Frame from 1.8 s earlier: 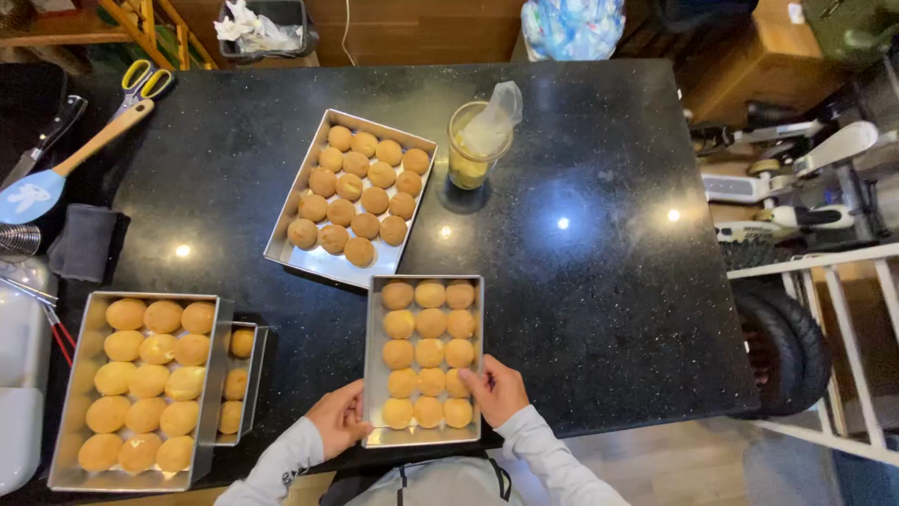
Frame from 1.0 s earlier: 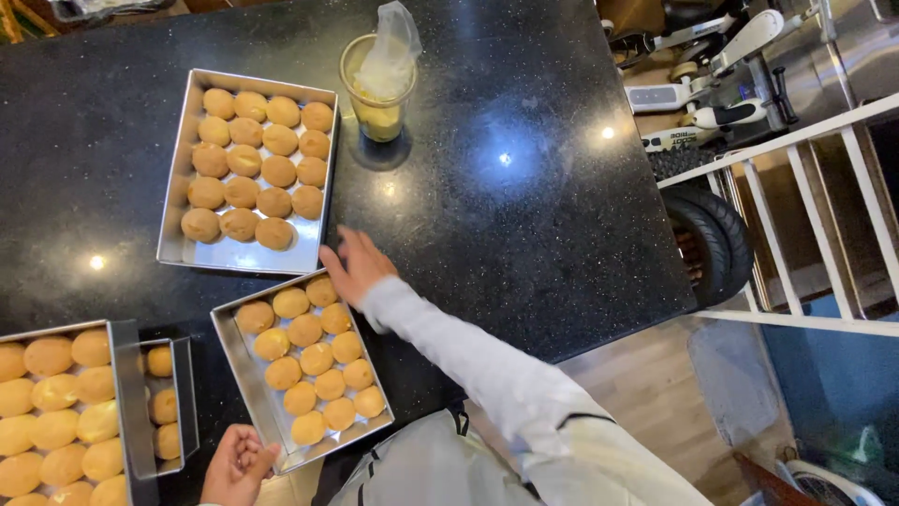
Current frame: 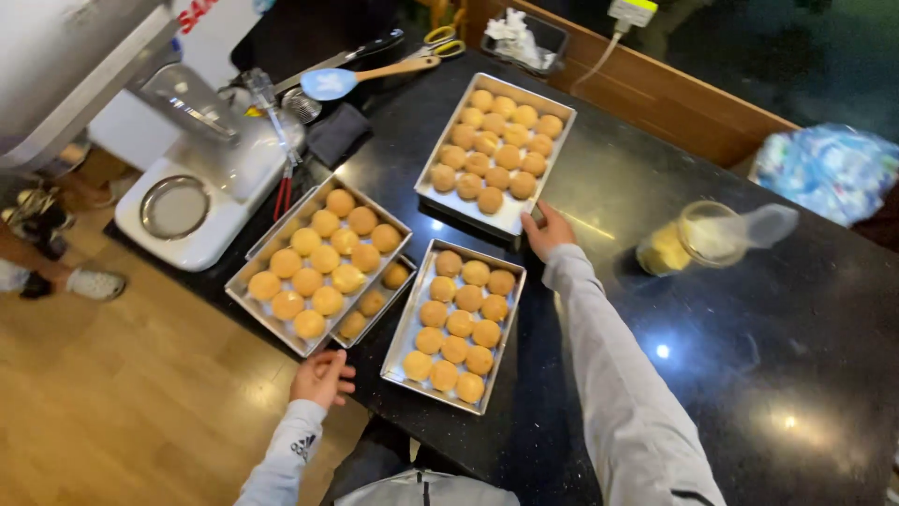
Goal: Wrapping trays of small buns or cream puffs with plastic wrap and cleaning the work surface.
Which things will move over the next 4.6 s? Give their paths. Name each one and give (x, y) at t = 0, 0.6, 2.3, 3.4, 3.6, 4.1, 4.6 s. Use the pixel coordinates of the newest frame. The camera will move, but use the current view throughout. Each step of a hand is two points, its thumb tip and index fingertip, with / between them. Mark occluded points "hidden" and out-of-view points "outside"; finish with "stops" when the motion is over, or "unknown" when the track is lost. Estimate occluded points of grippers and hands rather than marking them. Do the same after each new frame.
large metal tray of buns: (496, 153) (484, 133) stops
metal tray of golden buns: (319, 264) (334, 212) hidden hidden hidden hidden hidden
metal tray of browned buns: (374, 301) (391, 253) hidden hidden hidden (412, 227) (412, 227)
folded gray cloth: (337, 135) (337, 135) (694, 487) outside outside outside (797, 337)
left hand: (345, 354)/(342, 356) (374, 296)/(367, 291) (471, 235)/(477, 207) (671, 436)/(678, 402) (665, 404)/(667, 374) (708, 390)/(708, 377) (634, 347)/(638, 342)
right hand: (521, 219)/(538, 200) (503, 193)/(514, 182) (704, 496)/outside outside outside outside (775, 338)/(808, 311)

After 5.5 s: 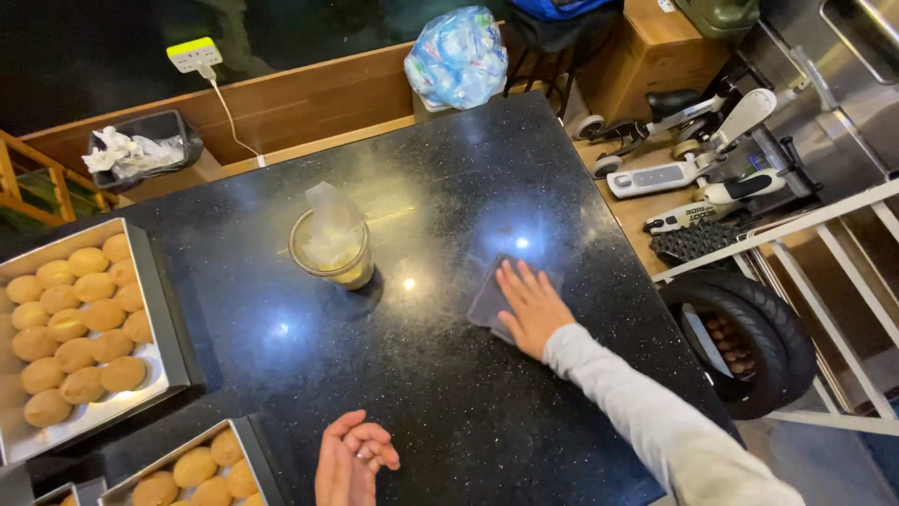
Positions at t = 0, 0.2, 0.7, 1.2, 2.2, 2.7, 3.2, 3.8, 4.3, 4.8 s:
folded gray cloth: (511, 298) (507, 225) (510, 234) (519, 252) (541, 409) (492, 218) (469, 197) (359, 281) hidden hidden
left hand: (341, 439)/(357, 415) (328, 460)/(345, 428) (340, 464)/(366, 432) (326, 474)/(368, 431) outside outside outside outside unknown
right hand: (496, 306)/(498, 263) (490, 239)/(501, 203) (499, 237)/(513, 202) (502, 259)/(515, 220) (543, 405)/(538, 369) (473, 213)/(490, 183) (450, 182)/(476, 157) outside/(199, 494) outside unknown

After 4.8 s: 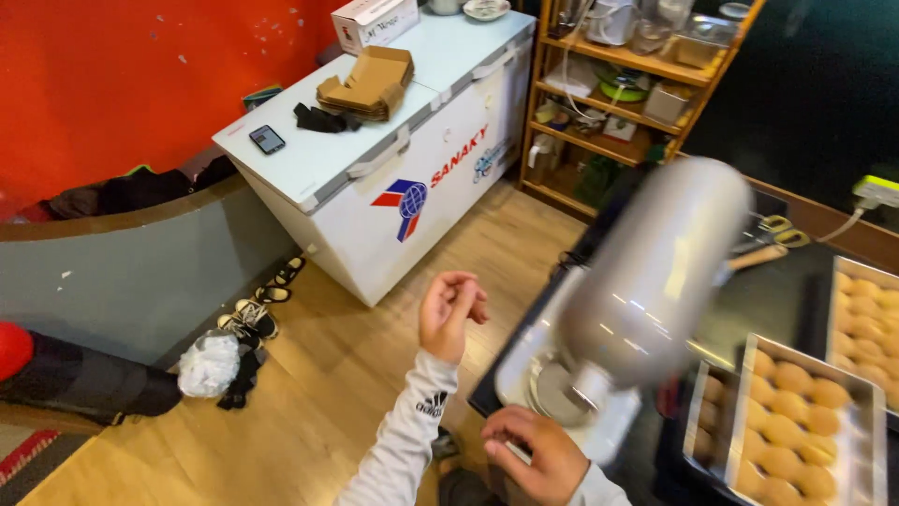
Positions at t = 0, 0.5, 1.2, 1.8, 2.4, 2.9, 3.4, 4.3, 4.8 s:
white plastic wrap dispenser box: (375, 20) (375, 20) (375, 20) (373, 19) (384, 20) (440, 36) (472, 134) outside outside
left hand: (468, 287)/(470, 280) (310, 217)/(313, 220) (315, 64)/(318, 66) (352, 25)/(341, 35) (355, 26)/(340, 23) (387, 27)/(388, 11) (420, 104)/(444, 94) outside outside
right hand: (490, 448)/(488, 436) (385, 170)/(383, 173) (385, 39)/(387, 44) outside outside (489, 36)/(498, 41) (479, 163)/(498, 172) outside outside

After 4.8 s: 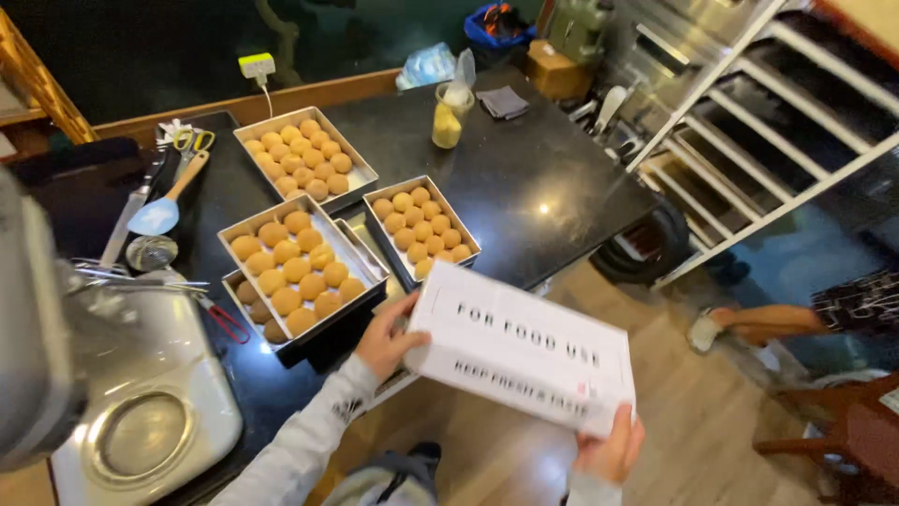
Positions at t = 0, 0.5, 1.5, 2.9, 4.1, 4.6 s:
small metal tray of fifteen buns: (421, 229) (421, 229) (421, 229) (394, 246) (441, 312) (443, 298)
folded gray cloth: (501, 103) (501, 103) (501, 103) (501, 103) (512, 99) (523, 172)
white plastic wrap dispenser box: (521, 347) (563, 173) (468, 165) (458, 168) (432, 175) (432, 175)
left hand: (423, 344)/(417, 300) (492, 197)/(470, 163) (438, 186)/(419, 185) (412, 289)/(395, 301) (455, 365)/(427, 353) (455, 354)/(425, 348)
right hand: (631, 408)/(626, 398) (636, 190)/(632, 192) (547, 140)/(537, 139) (516, 144)/(511, 134) (514, 113)/(512, 89) (536, 182)/(522, 166)

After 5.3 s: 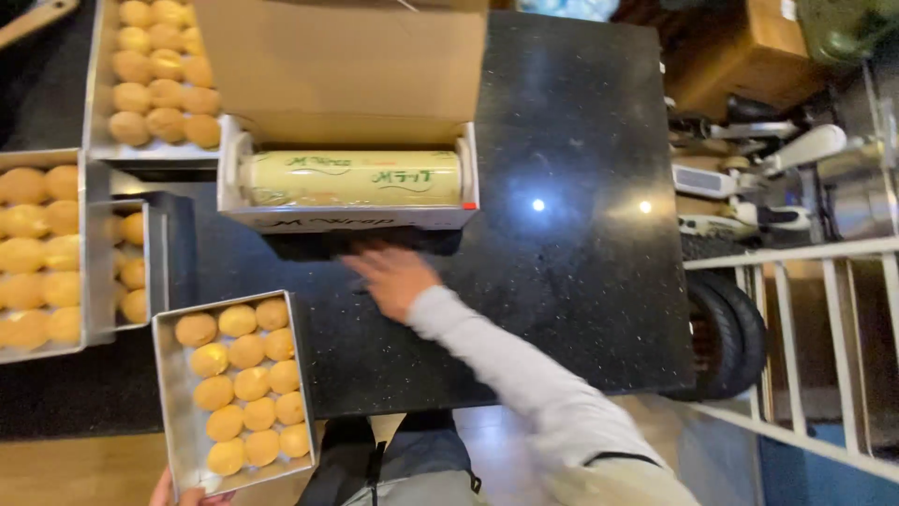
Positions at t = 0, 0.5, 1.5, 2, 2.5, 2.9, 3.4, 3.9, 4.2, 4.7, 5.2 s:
small metal tray of fifteen buns: (236, 395) (257, 356) (281, 340) (333, 345) stops
folded gray cloth: (379, 267) (502, 295) (492, 128) (497, 158) stops
white plastic wrap dispenser box: (350, 180) (350, 180) (350, 180) (350, 180) (350, 180) (350, 180) (312, 194) (292, 204) (275, 250) stops
clear sheet of plastic wrap: hidden hidden hidden hidden hidden hidden hidden hidden hidden (312, 155) (167, 331)
left hand: (211, 477)/(195, 442) (219, 443)/(206, 406) (245, 432)/(220, 405) (266, 393)/(250, 358) (242, 218)/(227, 208) (205, 213)/(195, 206) (286, 296)/(271, 295) (224, 211)/(205, 209) (225, 197)/(206, 194) (220, 135)/(225, 141) outside
right hand: (374, 290)/(349, 258) (484, 319)/(477, 285) (491, 141)/(485, 108) (421, 206)/(438, 205) (420, 206)/(450, 219) (395, 210)/(424, 214) (411, 145)/(456, 138) (396, 109)/(414, 67) (405, 186)/(432, 196) (433, 141)/(439, 149) (508, 249)/(495, 236)

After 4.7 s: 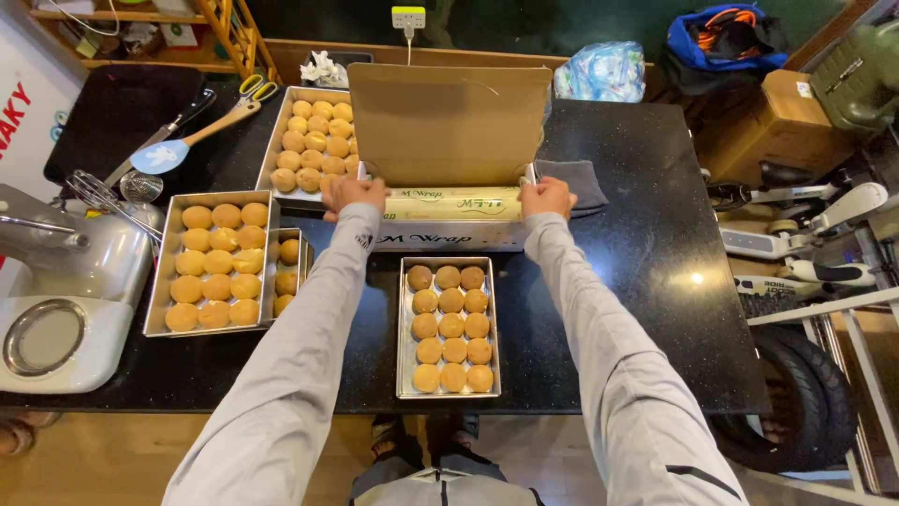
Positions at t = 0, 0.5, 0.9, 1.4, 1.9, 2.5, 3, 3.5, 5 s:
small metal tray of fifteen buns: (448, 326) (448, 326) (448, 326) (448, 326) (448, 326) (448, 326) (448, 326) (448, 326) (442, 356)
clear sheet of plastic wrap: (448, 191) (469, 217) (453, 344) (451, 337) (460, 354) (460, 354) (453, 352) (455, 350) (441, 356)
left hand: (379, 183)/(380, 188) (316, 198)/(331, 207) (364, 440)/(365, 452) (384, 372)/(387, 379) (532, 263)/(529, 251) (328, 272)/(325, 269) (397, 273)/(396, 283) (400, 272)/(402, 281) (382, 323)/(377, 331)
right hand: (526, 186)/(529, 193) (621, 210)/(610, 204) (542, 438)/(544, 450) (510, 377)/(508, 388) (529, 273)/(526, 271) (525, 276)/(517, 277) (507, 277)/(499, 279) (506, 273)/(505, 278) (491, 305)/(492, 316)

